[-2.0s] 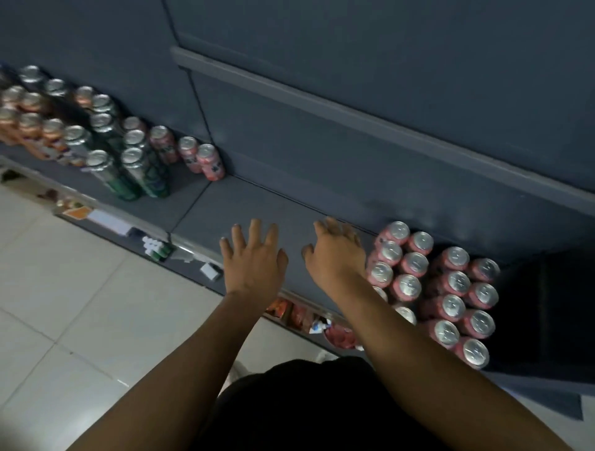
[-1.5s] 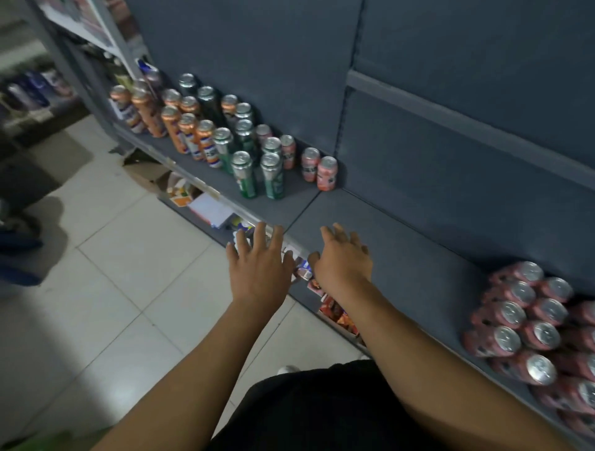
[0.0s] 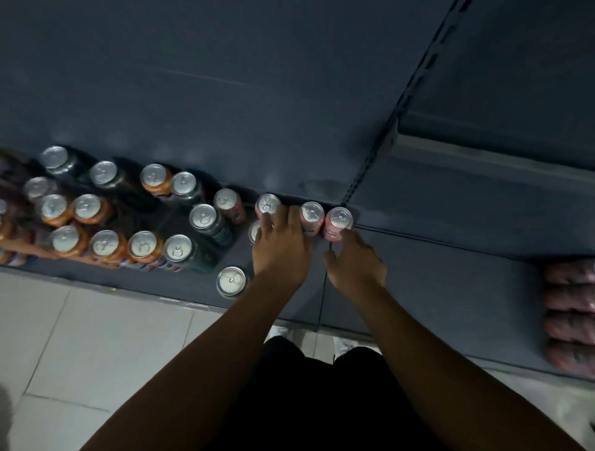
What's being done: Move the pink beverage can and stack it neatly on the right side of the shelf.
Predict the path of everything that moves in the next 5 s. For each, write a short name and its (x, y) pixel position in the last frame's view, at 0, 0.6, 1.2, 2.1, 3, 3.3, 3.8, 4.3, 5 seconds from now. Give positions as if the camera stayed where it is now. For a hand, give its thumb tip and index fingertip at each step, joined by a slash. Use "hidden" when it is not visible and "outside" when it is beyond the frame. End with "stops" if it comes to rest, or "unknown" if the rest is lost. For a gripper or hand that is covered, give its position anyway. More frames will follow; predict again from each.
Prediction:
pink beverage can: (337, 224) (339, 223) (339, 226) (364, 250) (439, 276) (521, 324) outside outside outside
pink beverage can: (311, 219) (313, 213) (309, 217) (317, 224) (377, 232) (464, 279) outside outside (582, 288)
left hand: (307, 237)/(293, 209) (323, 224)/(292, 197) (306, 246)/(294, 216) (337, 224)/(308, 220) (398, 227)/(395, 217) (506, 285)/(494, 261) outside outside outside
right hand: (330, 250)/(340, 234) (329, 234)/(352, 221) (327, 234)/(345, 223) (373, 238)/(369, 239) (484, 250)/(429, 252) (592, 317)/(506, 296) outside outside outside

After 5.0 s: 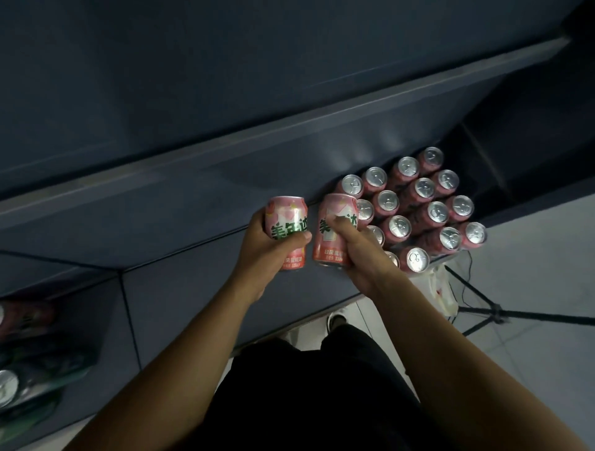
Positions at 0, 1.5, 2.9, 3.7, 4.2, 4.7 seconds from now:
pink beverage can: (336, 230) (312, 201) (311, 209) stops
pink beverage can: (286, 232) (284, 211) stops
left hand: (307, 236)/(287, 213) (301, 224)/(275, 208) outside outside outside outside
right hand: (325, 219)/(323, 221) (306, 221)/(315, 200) (210, 435)/(195, 384) outside outside outside

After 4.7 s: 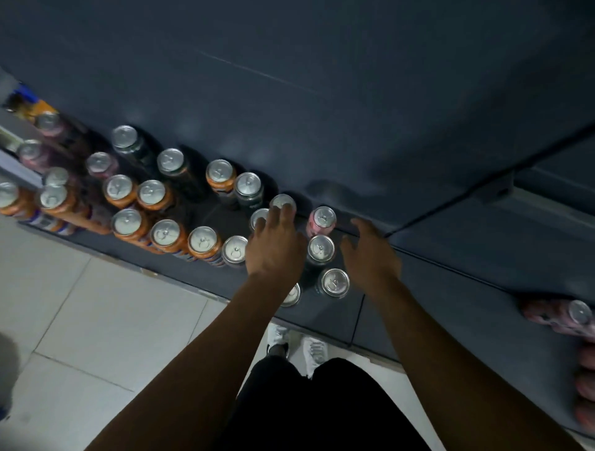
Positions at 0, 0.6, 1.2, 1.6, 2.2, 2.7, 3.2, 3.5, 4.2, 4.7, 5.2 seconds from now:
pink beverage can: (321, 222) (321, 221) (338, 238) (361, 242) (396, 232) (440, 264) outside outside outside outside outside
pink beverage can: (283, 205) (289, 208) (295, 211) (319, 201) (337, 200) (388, 238) (560, 369) outside outside outside (583, 340)
left hand: (296, 235)/(287, 210) (299, 209)/(291, 193) (298, 213)/(281, 201) (335, 213)/(304, 183) (327, 155)/(339, 178) (420, 248)/(404, 228) outside/(594, 357) outside outside outside outside/(589, 333)
right hand: (348, 235)/(353, 218) (341, 244)/(328, 204) (346, 252)/(348, 224) (357, 246)/(374, 233) (419, 206)/(382, 213) (466, 242)/(427, 244) outside outside outside outside outside

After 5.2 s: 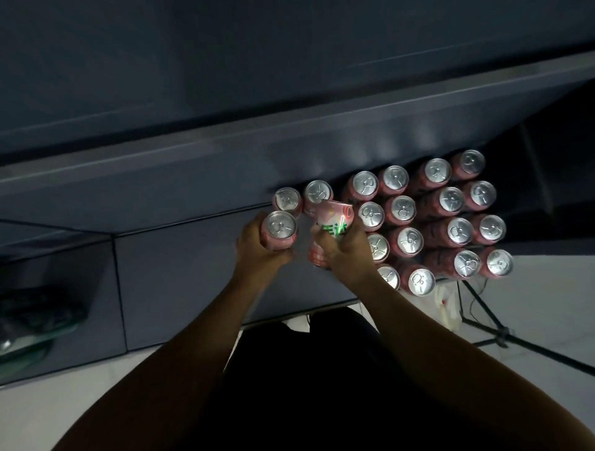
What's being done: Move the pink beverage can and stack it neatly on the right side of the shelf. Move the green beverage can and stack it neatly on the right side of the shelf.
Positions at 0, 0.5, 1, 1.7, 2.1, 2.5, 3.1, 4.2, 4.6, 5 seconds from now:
pink beverage can: (330, 233) (327, 220) (322, 224) (323, 225) (324, 225) (324, 225) (324, 225) hidden hidden hidden
pink beverage can: (279, 232) (286, 234) (291, 231) (293, 232) (294, 234) (294, 234) (294, 234) hidden hidden hidden
left hand: (298, 253)/(279, 222) (304, 253)/(285, 228) (312, 244)/(285, 225) (314, 243)/(291, 224) (289, 259)/(269, 227) (231, 284)/(203, 262) outside outside outside outside
right hand: (315, 228)/(326, 225) (316, 242)/(334, 208) (315, 239)/(333, 208) (306, 246)/(329, 212) (313, 242)/(323, 206) (264, 264)/(258, 228) outside outside outside outside

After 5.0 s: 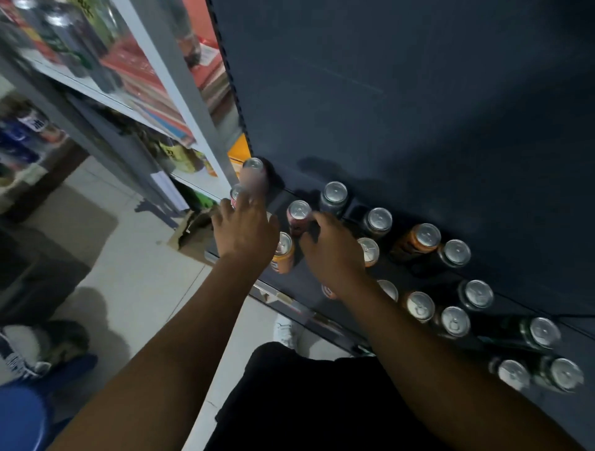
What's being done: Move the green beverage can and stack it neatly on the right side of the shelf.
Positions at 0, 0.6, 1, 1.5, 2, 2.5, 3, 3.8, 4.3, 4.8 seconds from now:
pink beverage can: (298, 217) (296, 212) (299, 215) (302, 217) (304, 216) (302, 203) (321, 196) (454, 214) outside outside
pink beverage can: (265, 225) (265, 225) (266, 225) (264, 230) (271, 230) (261, 202) (250, 180) (382, 182) outside outside
left hand: (272, 217)/(257, 201) (258, 216)/(270, 194) (256, 228)/(275, 206) (249, 239)/(273, 217) (259, 243)/(279, 225) (259, 220)/(270, 196) (245, 156)/(263, 165) (406, 192)/(397, 152) outside unknown
right hand: (306, 235)/(308, 217) (290, 215)/(301, 200) (292, 225)/(315, 209) (288, 227)/(312, 208) (288, 224)/(309, 211) (278, 211)/(299, 198) (309, 163)/(317, 171) (453, 192)/(462, 188) outside unknown

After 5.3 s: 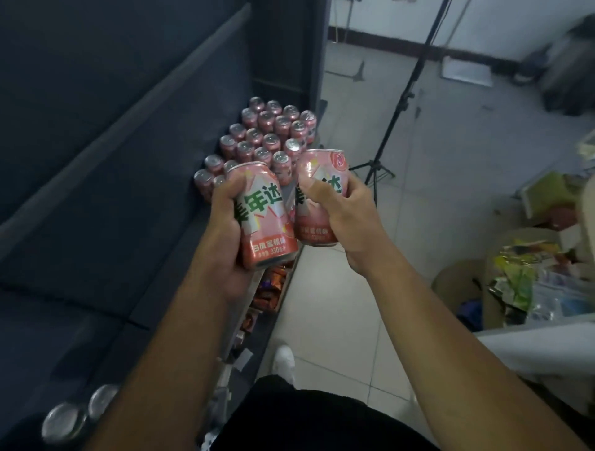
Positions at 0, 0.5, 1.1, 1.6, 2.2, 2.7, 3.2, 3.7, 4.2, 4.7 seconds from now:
pink beverage can: (321, 197) (305, 113) (282, 63) (248, 103) (244, 145) (251, 162) (251, 176) (251, 178) (249, 167) hidden
pink beverage can: (263, 215) (259, 117) (258, 82) (230, 127) (236, 177) (243, 183) (243, 192) (243, 192) (244, 184) (244, 184)
left hand: (245, 177)/(278, 188) (273, 94)/(271, 107) (266, 77)/(248, 82) (240, 117)/(225, 128) (251, 176)/(224, 178) (259, 183)/(236, 183) (256, 191)/(232, 195) (259, 190)/(234, 198) (247, 189)/(223, 186) (216, 162)/(192, 163)
right hand: (302, 183)/(309, 175) (291, 101)/(300, 99) (270, 68)/(270, 58) (239, 107)/(240, 103) (236, 147)/(235, 148) (253, 174)/(247, 161) (256, 182)/(246, 169) (254, 187)/(247, 170) (249, 169)/(234, 157) (223, 146)/(205, 141)

